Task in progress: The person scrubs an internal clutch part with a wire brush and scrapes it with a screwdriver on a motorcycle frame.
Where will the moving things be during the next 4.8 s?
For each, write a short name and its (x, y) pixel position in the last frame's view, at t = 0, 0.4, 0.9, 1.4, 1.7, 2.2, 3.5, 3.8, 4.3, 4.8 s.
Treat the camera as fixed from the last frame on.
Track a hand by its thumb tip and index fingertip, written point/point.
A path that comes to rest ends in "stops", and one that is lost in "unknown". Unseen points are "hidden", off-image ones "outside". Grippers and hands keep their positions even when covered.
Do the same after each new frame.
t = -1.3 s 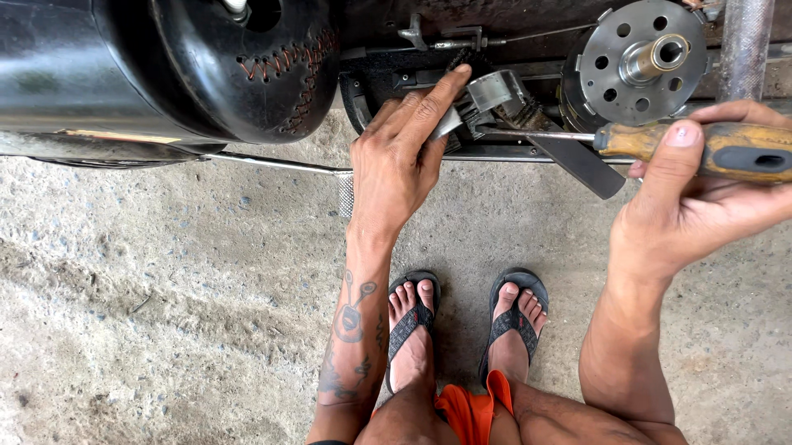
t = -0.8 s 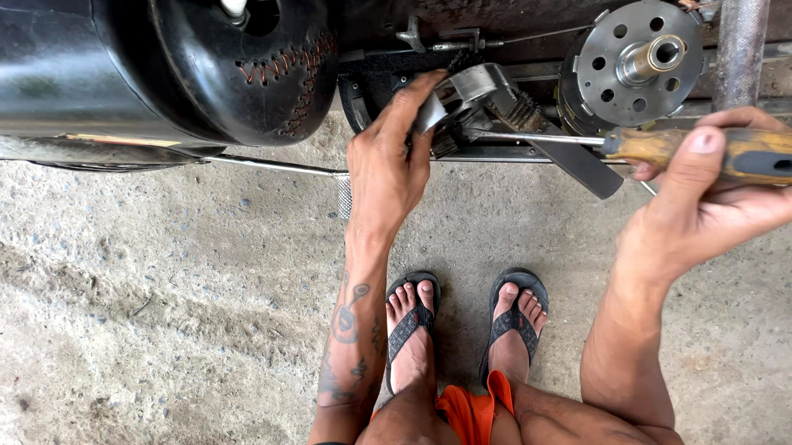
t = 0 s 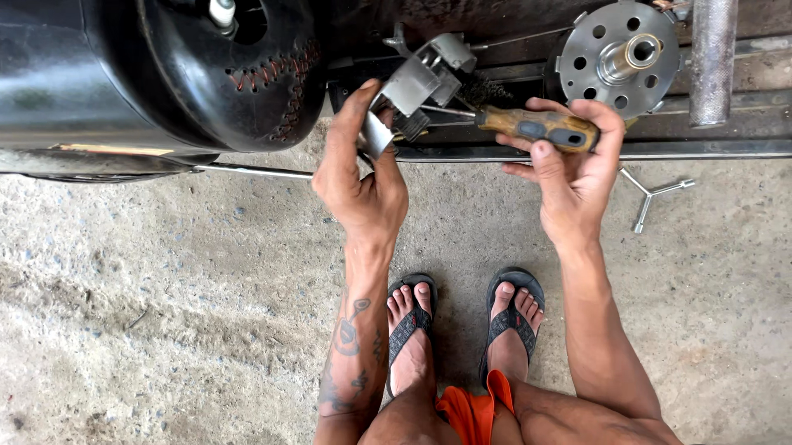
round perforated metal clutch basket: (416, 89) (425, 100) (462, 119) (467, 234) (465, 276) (457, 262) (463, 242) (471, 229) (480, 198) (493, 211)
screwdriver with yellow and black handle: (517, 124) (486, 138) (495, 148) (495, 148) hidden hidden hidden hidden hidden hidden
left hand: (383, 118)/(369, 93) (392, 131)/(386, 95) (422, 141)/(416, 107) (437, 230)/(432, 206) (435, 259)/(441, 255) (426, 248)/(432, 251) (434, 224)/(447, 232) (436, 206)/(454, 210) (438, 190)/(456, 187) (455, 204)/(462, 205)
right hand: (538, 142)/(572, 112) (507, 167)/(524, 126) (497, 175)/(524, 126) (500, 225)/(491, 195) (488, 262)/(475, 255) (484, 258)/(477, 240) (495, 224)/(488, 226) (511, 206)/(493, 219) (517, 165)/(499, 170) (532, 179)/(515, 176)

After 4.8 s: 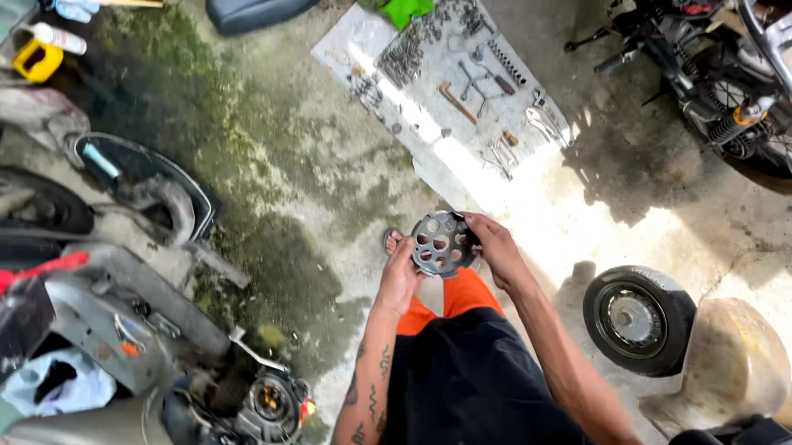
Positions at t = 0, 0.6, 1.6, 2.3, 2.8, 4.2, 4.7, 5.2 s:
round perforated metal clutch basket: (442, 244) (440, 272) (452, 207) (440, 231) (459, 304) (463, 231) (473, 215) (476, 212)
small gray metal piece: hidden hidden (505, 110) (505, 187) (490, 291) (499, 236) (510, 208) (511, 209)
left hand: (411, 239)/(418, 240) (412, 253)/(420, 259) (412, 195)/(426, 199) (403, 229)/(422, 233) (439, 299)/(447, 305) (425, 215)/(442, 218) (443, 211)/(454, 211) (458, 215)/(458, 200)
right hand: (466, 216)/(456, 213) (469, 251)/(460, 256) (485, 106)/(498, 108) (496, 193)/(501, 182) (486, 297)/(484, 288) (505, 235)/(506, 230) (503, 210)/(504, 207) (513, 208)/(514, 206)

